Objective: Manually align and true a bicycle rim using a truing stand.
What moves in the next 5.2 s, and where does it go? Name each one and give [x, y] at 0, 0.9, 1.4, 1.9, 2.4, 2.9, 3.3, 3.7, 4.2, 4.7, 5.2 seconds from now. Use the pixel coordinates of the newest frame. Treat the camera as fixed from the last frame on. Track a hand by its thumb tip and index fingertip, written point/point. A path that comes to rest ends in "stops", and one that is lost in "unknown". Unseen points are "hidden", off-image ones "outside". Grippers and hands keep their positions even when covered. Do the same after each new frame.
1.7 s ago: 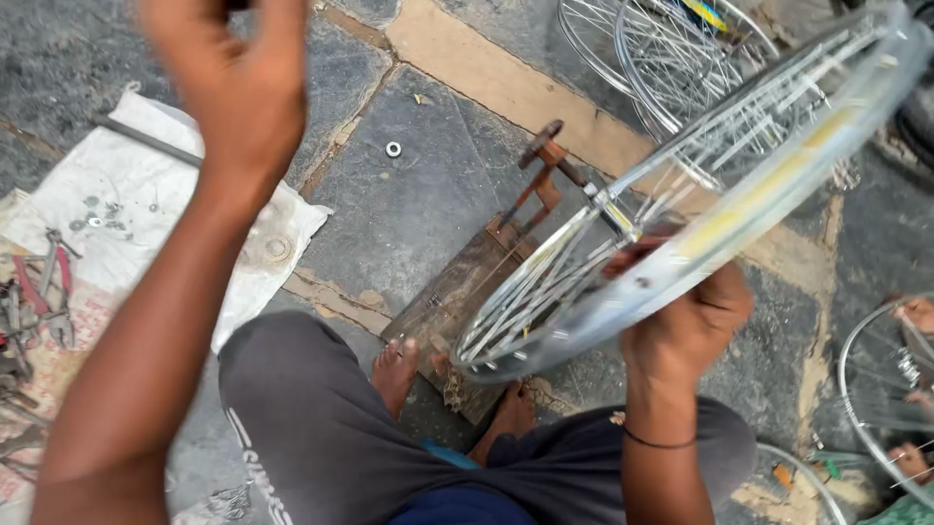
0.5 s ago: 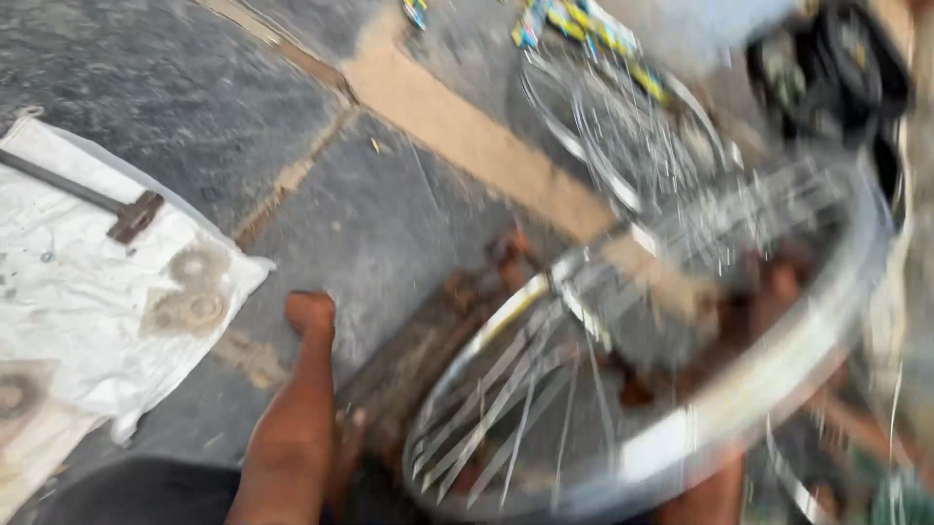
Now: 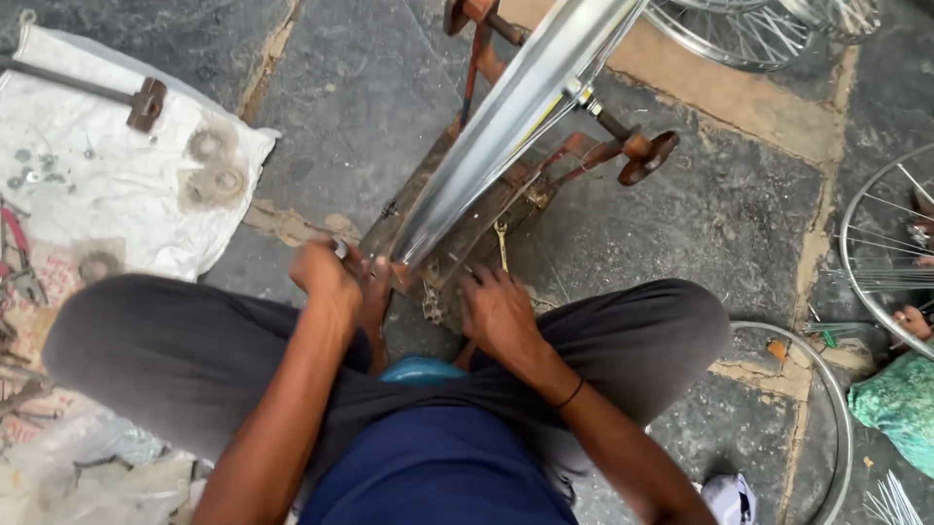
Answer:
silver spoked bicycle wheel: [525, 102] [501, 149] [524, 164] [549, 151] [563, 80] stops
small round spoke key: [340, 248] [491, 284] [512, 281] [496, 277] [482, 273] [469, 269] stops
silver open-ended spanner: [502, 245] [502, 245] [502, 245] [502, 245] [502, 245] [502, 245] [509, 246] [516, 247] [524, 248] [574, 213] [601, 143]
dull brownish spanner: hidden hidden hidden hidden hidden [396, 313] [285, 255] hidden hidden hidden hidden
left hand: [327, 241]/[329, 240] [419, 294]/[407, 282] [416, 296]/[397, 258] [421, 295]/[410, 261] [422, 339]/[399, 337] [410, 352]/[406, 349] [295, 280]/[306, 287] [494, 101]/[499, 71] [513, 118]/[515, 93] [523, 130]/[528, 100] [440, 201]/[448, 171]
right hand: [470, 309]/[470, 287] [487, 300]/[494, 282] [503, 291]/[511, 282] [509, 283]/[516, 277] [481, 280]/[476, 262] [477, 270]/[503, 264] [491, 280]/[501, 272] [534, 249]/[533, 249] [513, 259]/[507, 268] [537, 227]/[526, 220] [565, 168]/[568, 151]

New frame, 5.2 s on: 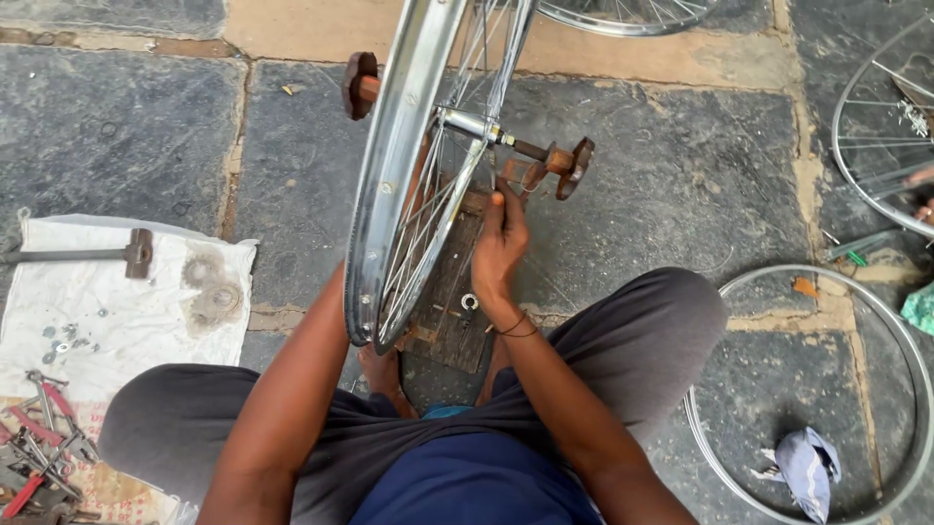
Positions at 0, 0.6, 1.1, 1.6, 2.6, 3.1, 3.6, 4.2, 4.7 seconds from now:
silver open-ended spanner: [493, 178] [482, 174] [479, 186] [481, 179] [494, 190] [499, 195] [483, 196] [475, 179] [473, 176]
left hand: [389, 267]/[388, 237] [375, 341]/[375, 312] [378, 346]/[381, 319] [380, 349]/[384, 326] [412, 198]/[418, 183] [412, 191]/[417, 179] [420, 187]/[419, 172] [422, 185]/[421, 164] [430, 196]/[421, 168]
right hand: [493, 196]/[494, 176] [486, 183]/[478, 173] [486, 184]/[469, 195] [484, 181]/[465, 196] [494, 166]/[519, 126] [489, 206]/[481, 192] [481, 203]/[471, 211] [476, 189]/[455, 197] [476, 188]/[466, 178]

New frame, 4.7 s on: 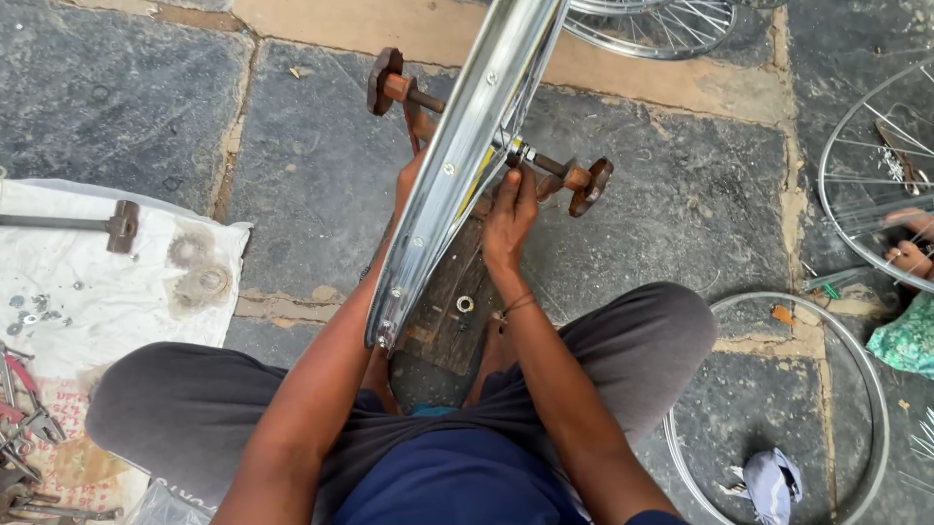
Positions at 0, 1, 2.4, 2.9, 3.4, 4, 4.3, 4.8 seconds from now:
silver spoked bicycle wheel: [470, 139] [470, 139] [448, 168] [435, 163] [435, 163] [426, 164] [428, 166] [451, 133]
small round spoke key: [464, 303] [464, 303] [464, 303] [464, 293] [458, 265] hidden hidden hidden
silver open-ended spanner: [514, 163] hidden hidden hidden [462, 214] stops
left hand: [467, 179]/[461, 150] [343, 234]/[344, 237] [340, 273]/[360, 280] [268, 181]/[305, 191] [292, 244]/[304, 240] [408, 312]/[397, 301] [408, 315]/[400, 308] [463, 231]/[399, 178]
right hand: [515, 176]/[503, 165] [538, 203]/[515, 226] [478, 256]/[490, 271] [481, 312]/[473, 290] [433, 266]/[468, 282] [430, 271]/[468, 293] [435, 269]/[464, 292] [432, 286]/[471, 287]

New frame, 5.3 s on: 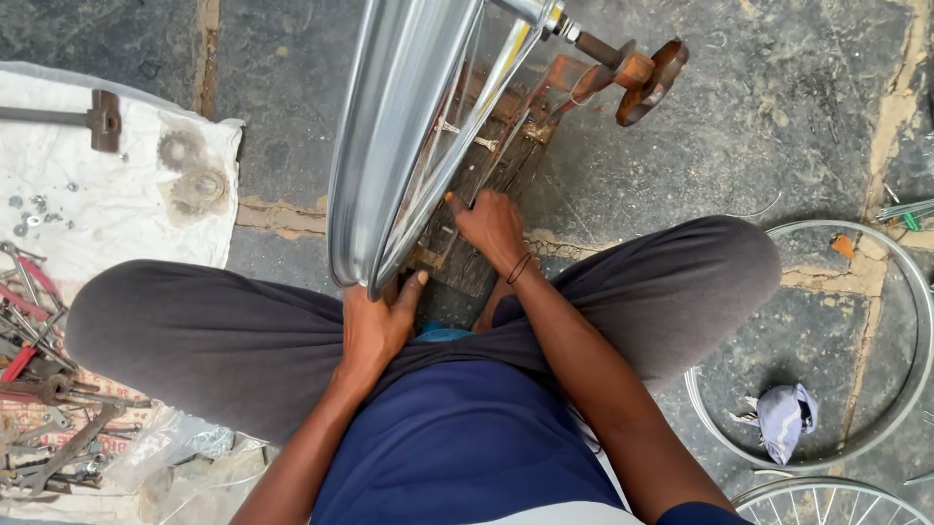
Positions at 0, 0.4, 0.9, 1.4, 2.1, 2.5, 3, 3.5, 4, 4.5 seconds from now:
silver spoked bicycle wheel: [435, 80] [435, 79] [437, 77] [443, 80] [433, 83] [481, 56] outside outside outside outside
left hand: [423, 275]/[405, 255] [409, 263]/[401, 260] [415, 265]/[402, 259] [404, 266]/[305, 204] [412, 265]/[401, 241] [374, 288]/[341, 254] [444, 248]/[427, 160] [448, 212]/[398, 97] [459, 240]/[397, 110] [468, 241]/[418, 125]
right hand: [448, 197]/[480, 222] [447, 197]/[482, 227] [447, 196]/[479, 224] [448, 197]/[482, 227] [447, 195]/[481, 229] [460, 201]/[495, 211] [466, 187]/[537, 115] [462, 179]/[386, 64] [449, 128]/[462, 82] [474, 153]/[422, 53]

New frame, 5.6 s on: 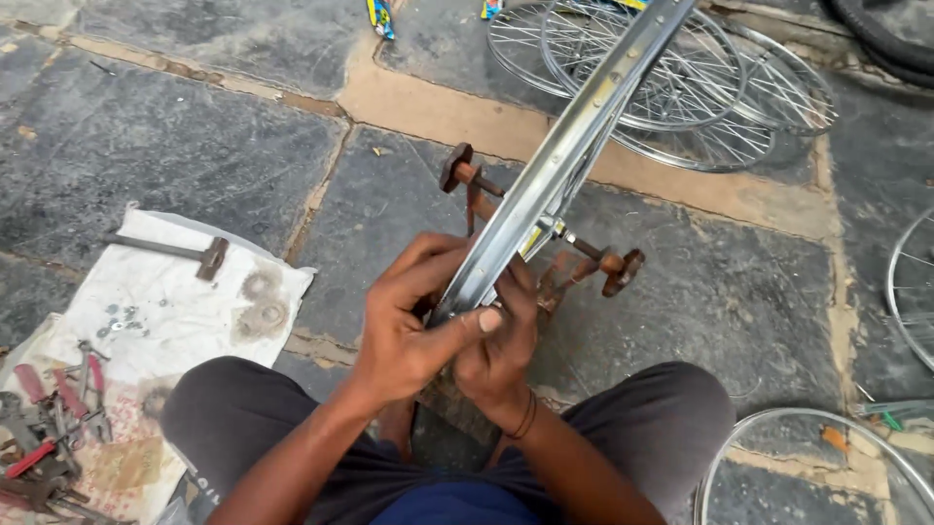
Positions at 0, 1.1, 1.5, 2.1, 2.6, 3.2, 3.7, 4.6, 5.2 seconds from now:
silver spoked bicycle wheel: [547, 182] [555, 188] [547, 195] [551, 198] [535, 196] [544, 181] [548, 183] [545, 182] [518, 209]
left hand: [493, 317]/[486, 249] [493, 316]/[463, 240] [493, 321]/[478, 268] [494, 317]/[472, 273] [481, 322]/[470, 253] [489, 294]/[463, 231] [501, 306]/[492, 254] [484, 292]/[448, 230] [362, 314]/[404, 312]
right hand: [471, 308]/[499, 272] [471, 282]/[496, 257] [491, 294]/[483, 245] [491, 300]/[474, 243] [471, 312]/[491, 282] [509, 287]/[491, 202] [495, 288]/[510, 264] [464, 247]/[501, 241] [545, 290]/[544, 294]

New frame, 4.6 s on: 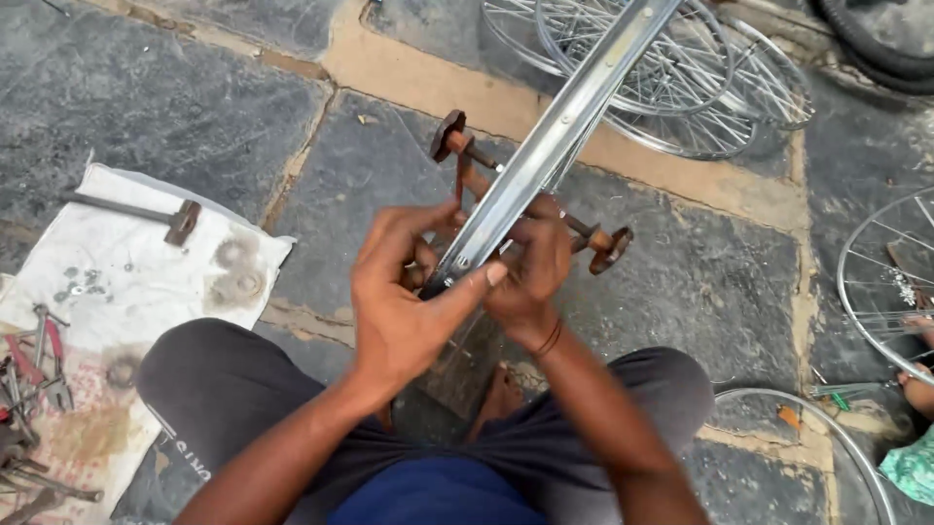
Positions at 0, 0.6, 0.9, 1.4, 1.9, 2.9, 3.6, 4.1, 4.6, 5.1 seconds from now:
silver spoked bicycle wheel: [543, 163] [512, 190] [484, 218] [482, 226] [482, 225] [511, 177] [531, 168] [538, 170] [532, 166] [531, 166]
small round spoke key: hidden hidden hidden hidden hidden [482, 252] [489, 263] [488, 271] hidden hidden
left hand: [489, 271]/[453, 207] [356, 291]/[397, 291] [351, 312]/[360, 311] [416, 368]/[400, 362] [412, 376]/[382, 349] [460, 293]/[436, 238] [470, 280]/[429, 208] [473, 280]/[440, 222] [476, 290]/[444, 228] [477, 298]/[453, 207]
right hand: [467, 225]/[505, 220] [535, 271]/[533, 276] [454, 330]/[482, 365] [445, 327]/[475, 355] [442, 330]/[474, 359] [475, 263]/[484, 230] [435, 275]/[476, 248] [426, 262]/[474, 245] [456, 267]/[478, 237] [472, 289]/[493, 232]

